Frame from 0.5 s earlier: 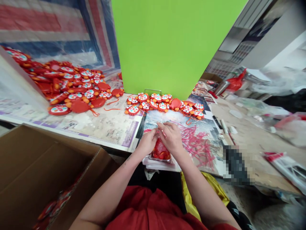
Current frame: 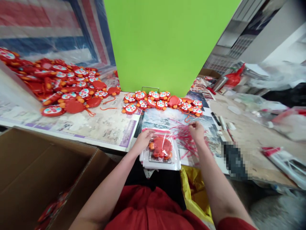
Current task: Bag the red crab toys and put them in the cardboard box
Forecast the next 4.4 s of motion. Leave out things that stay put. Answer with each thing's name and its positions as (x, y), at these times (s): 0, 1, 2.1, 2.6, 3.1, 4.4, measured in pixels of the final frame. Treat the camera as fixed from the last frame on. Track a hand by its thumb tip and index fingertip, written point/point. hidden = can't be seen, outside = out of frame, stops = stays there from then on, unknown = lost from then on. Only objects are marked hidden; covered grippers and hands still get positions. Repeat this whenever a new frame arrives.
bunch of red crab toys: (163, 103) (163, 103) (163, 103) (162, 104) (161, 105) (155, 108)
right hand: (190, 126)/(188, 124) (171, 136)/(170, 133) (195, 107)/(195, 106) unknown

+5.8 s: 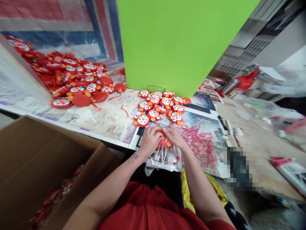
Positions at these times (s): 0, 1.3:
red crab toy: (164, 140) (162, 155)
right hand: (164, 128)/(161, 133) (162, 135)/(155, 126)

